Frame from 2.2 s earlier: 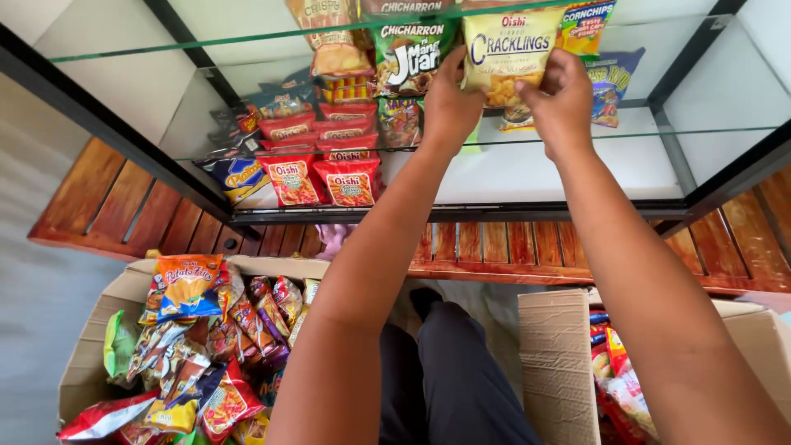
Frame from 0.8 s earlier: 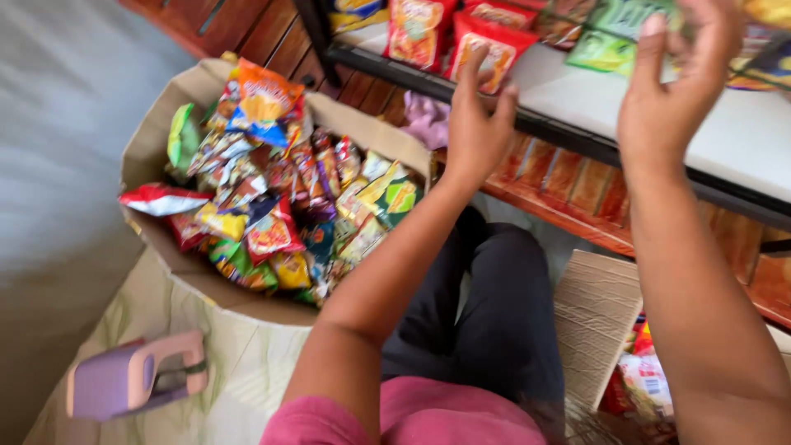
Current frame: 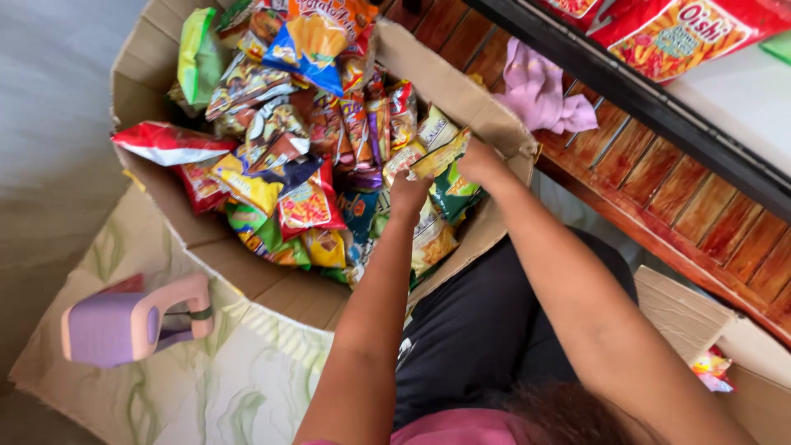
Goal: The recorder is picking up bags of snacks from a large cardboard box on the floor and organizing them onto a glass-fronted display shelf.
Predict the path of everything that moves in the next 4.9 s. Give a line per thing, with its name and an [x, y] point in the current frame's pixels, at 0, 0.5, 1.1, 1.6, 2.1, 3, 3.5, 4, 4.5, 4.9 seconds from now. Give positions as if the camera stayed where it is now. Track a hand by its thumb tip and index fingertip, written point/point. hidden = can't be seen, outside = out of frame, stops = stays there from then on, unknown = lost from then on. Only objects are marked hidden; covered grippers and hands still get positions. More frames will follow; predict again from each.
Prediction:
dark green Piattos bag: [450, 177] [435, 156] [472, 197] [530, 176] [545, 143] outside outside outside outside outside
left hand: [434, 176]/[409, 170] [418, 138]/[407, 135] [460, 197]/[410, 150] [508, 209]/[486, 183] [560, 207]/[520, 123] outside outside outside outside [299, 9]/outside
right hand: [462, 158]/[461, 144] [444, 151]/[463, 120] [496, 200]/[495, 171] [572, 212]/[644, 122] [563, 195]/[588, 147] outside outside outside outside [388, 40]/[384, 3]

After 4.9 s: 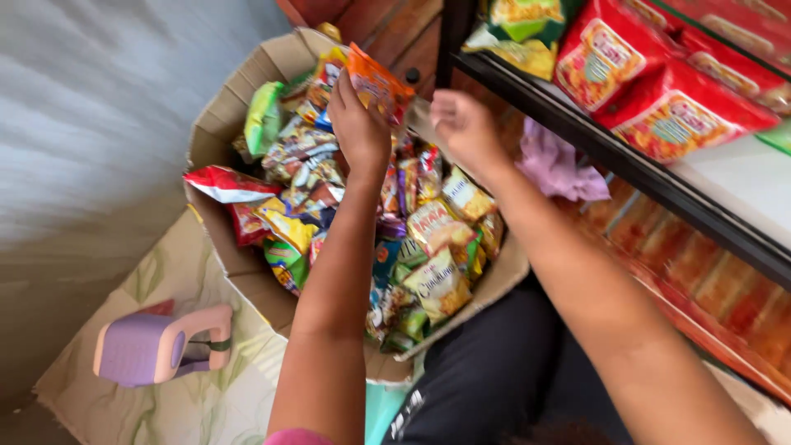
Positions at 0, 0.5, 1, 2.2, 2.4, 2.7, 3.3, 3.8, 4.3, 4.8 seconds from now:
orange Oishi Potato Fries bag: [377, 87] [387, 108] [469, 168] [706, 233] [753, 235] outside outside outside outside outside
left hand: [374, 94]/[342, 70] [380, 105]/[371, 93] [474, 163]/[463, 139] [707, 157]/[694, 147] [730, 241]/[705, 196] [784, 292]/[757, 247] outside outside outside outside
right hand: [435, 121]/[435, 96] [402, 112]/[412, 92] [483, 167]/[493, 130] [707, 260]/[719, 213] [758, 267]/[763, 227] outside outside outside outside outside

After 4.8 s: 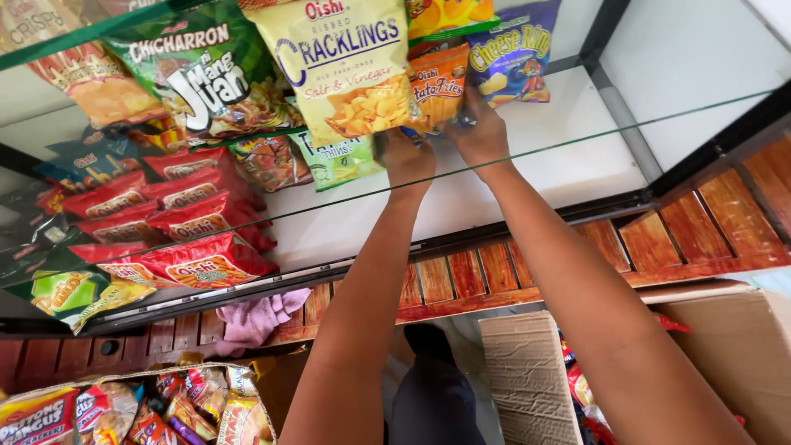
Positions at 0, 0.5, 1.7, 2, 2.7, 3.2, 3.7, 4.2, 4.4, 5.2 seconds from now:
orange Oishi Potato Fries bag: [435, 90] [433, 88] [392, 131] stops
red Oishi prawn crackers bag: outside outside outside outside outside outside outside [230, 430] [232, 441] [336, 231]
left hand: [424, 137]/[396, 113] [424, 176]/[401, 133] [356, 187]/[341, 144] [365, 238]/[309, 196] outside outside outside outside outside [327, 289]/[277, 257]
right hand: [439, 124]/[460, 82] [422, 130]/[436, 90] [400, 167]/[439, 117] [387, 209]/[418, 157] outside outside outside outside outside [338, 260]/[350, 236]

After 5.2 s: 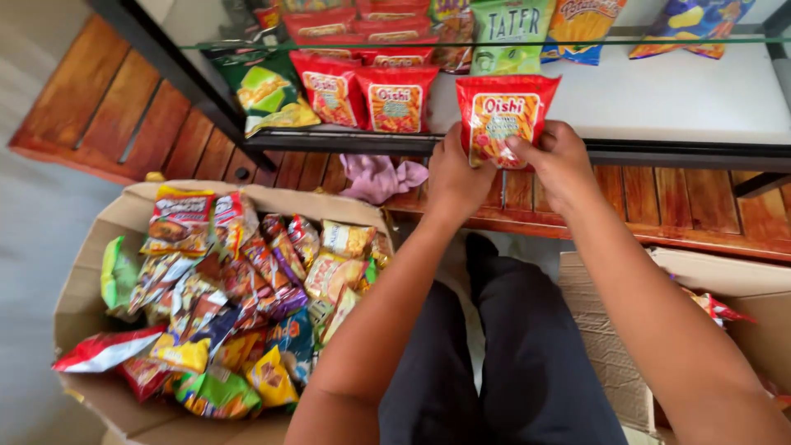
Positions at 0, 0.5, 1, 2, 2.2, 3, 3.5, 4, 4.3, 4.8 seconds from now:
red Oishi prawn crackers bag: [504, 119] [481, 42] [474, 35] [423, 94] stops
cream Oishi Cracklings bag: [342, 311] [342, 311] [342, 311] [342, 311] [342, 311] [360, 339] [305, 319] [306, 307] [324, 296] [379, 265]
left hand: [492, 163]/[455, 120] [468, 107]/[438, 64] [479, 114]/[444, 76] [461, 143]/[438, 109] [403, 202]/[391, 178] [337, 338]/[322, 334] [263, 319]/[269, 316] [276, 314]/[284, 303] [278, 292]/[295, 286] [317, 242]/[335, 241]
right hand: [512, 140]/[525, 123] [489, 74]/[498, 67] [482, 72]/[493, 63] [474, 113]/[488, 97] [415, 154]/[420, 139] [325, 332]/[313, 325] [281, 318]/[279, 293] [291, 310]/[289, 277] [320, 307]/[317, 268] [378, 271]/[375, 239]

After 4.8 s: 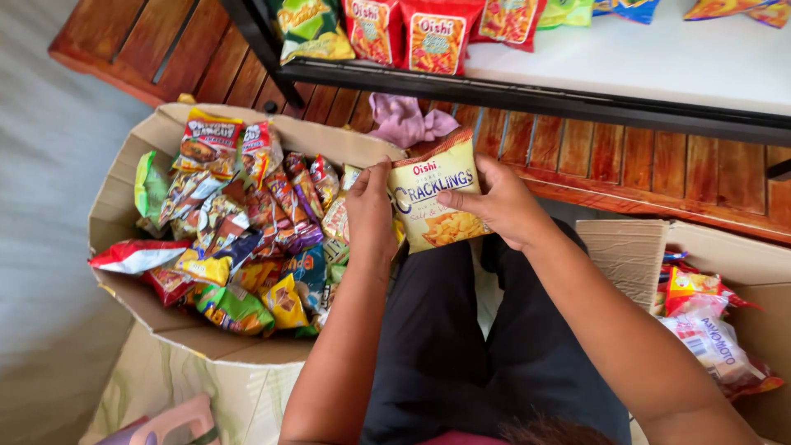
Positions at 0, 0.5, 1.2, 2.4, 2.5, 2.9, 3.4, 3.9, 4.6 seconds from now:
cream Oishi Cracklings bag: [436, 193] [579, 73] outside hidden hidden hidden hidden hidden hidden
gold Oishi Patata bag: [337, 220] [337, 220] [337, 220] [337, 220] [337, 220] [357, 215] [361, 222] [326, 190] [390, 186]
left hand: [381, 160]/[397, 163] [545, 104]/[527, 66] outside unknown
right hand: [441, 193]/[440, 164] [603, 92]/[627, 51] outside unknown

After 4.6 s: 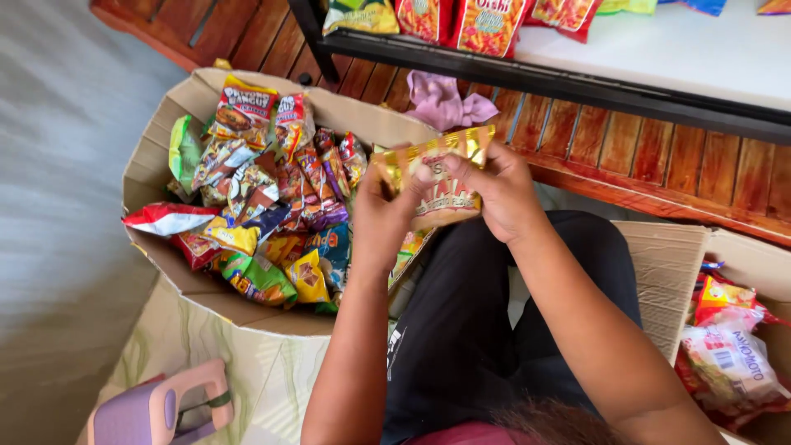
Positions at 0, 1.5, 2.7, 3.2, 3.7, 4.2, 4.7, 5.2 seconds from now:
gold Oishi Patata bag: [438, 179] outside outside outside hidden hidden hidden hidden
green Super Crunch corn chips bag: [425, 225] [425, 225] [425, 225] [425, 225] [425, 225] [412, 219] [385, 194] [383, 202]
left hand: [425, 169]/[411, 150] outside outside outside [371, 102]/[357, 109] [392, 210]/[392, 222] [381, 189]/[375, 195] [364, 172]/[363, 169]
right hand: [450, 161]/[449, 146] outside outside outside [422, 106]/[418, 95] [399, 198]/[404, 195] [388, 194]/[396, 161] [382, 206]/[384, 171]

